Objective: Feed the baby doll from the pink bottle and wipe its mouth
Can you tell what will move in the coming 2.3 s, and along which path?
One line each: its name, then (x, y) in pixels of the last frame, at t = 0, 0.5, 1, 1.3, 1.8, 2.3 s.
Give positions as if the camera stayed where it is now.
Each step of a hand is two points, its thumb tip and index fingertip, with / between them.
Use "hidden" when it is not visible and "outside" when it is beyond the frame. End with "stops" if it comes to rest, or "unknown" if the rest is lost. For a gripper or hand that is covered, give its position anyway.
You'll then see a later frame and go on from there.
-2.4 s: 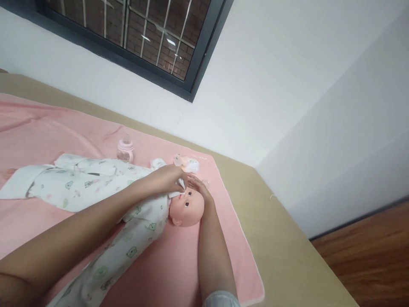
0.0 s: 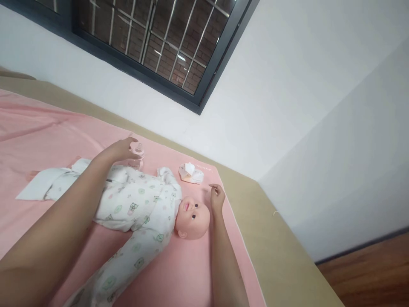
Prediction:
pink baby bottle: hidden (137, 158) (137, 158) (137, 158) (148, 153) (188, 171)
clear bottle cap: (206, 192) (209, 194) (208, 193) (209, 193) (212, 191) (217, 169)
right hand: (213, 189)/(209, 186) (208, 196)/(211, 188) (207, 199)/(214, 188) (207, 198)/(214, 188) (210, 190)/(219, 183) (207, 176)/(222, 162)

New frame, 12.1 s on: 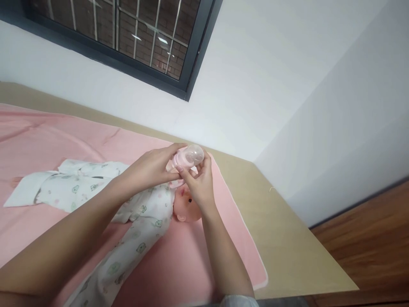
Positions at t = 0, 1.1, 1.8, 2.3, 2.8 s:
pink baby bottle: (181, 162) (130, 148) (129, 151) stops
clear bottle cap: (196, 154) (208, 181) stops
left hand: (184, 173)/(189, 151) (135, 156)/(126, 138) (130, 157)/(126, 152) (130, 156)/(127, 151) (138, 150)/(116, 132)
right hand: (179, 167)/(195, 147) (206, 182)/(214, 176) stops

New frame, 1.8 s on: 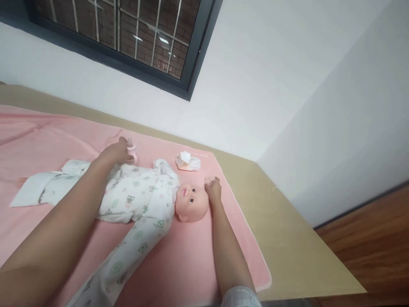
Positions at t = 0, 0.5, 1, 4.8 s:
left hand: (132, 157)/(128, 152) (132, 156)/(128, 151) (140, 150)/(117, 132) (137, 154)/(137, 146)
right hand: (207, 185)/(215, 178) (208, 185)/(215, 178) (206, 183)/(216, 177) (190, 220)/(194, 215)

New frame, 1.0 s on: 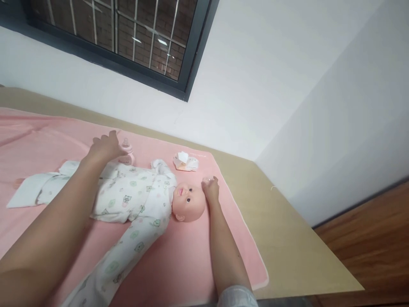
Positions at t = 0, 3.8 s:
left hand: (137, 151)/(115, 133) (134, 154)/(135, 146)
right hand: (204, 183)/(214, 177) (186, 219)/(192, 214)

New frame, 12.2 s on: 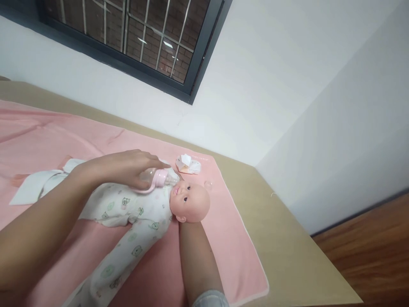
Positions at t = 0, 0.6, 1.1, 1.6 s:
pink baby bottle: (157, 178) (138, 150) (136, 153) (134, 154)
left hand: (148, 180)/(169, 166) (141, 156)/(140, 144) (138, 158)/(136, 146) (136, 158)/(132, 146)
right hand: (179, 213)/(180, 208) (185, 222)/(190, 215) (176, 200)/(177, 190) (174, 204)/(176, 197)

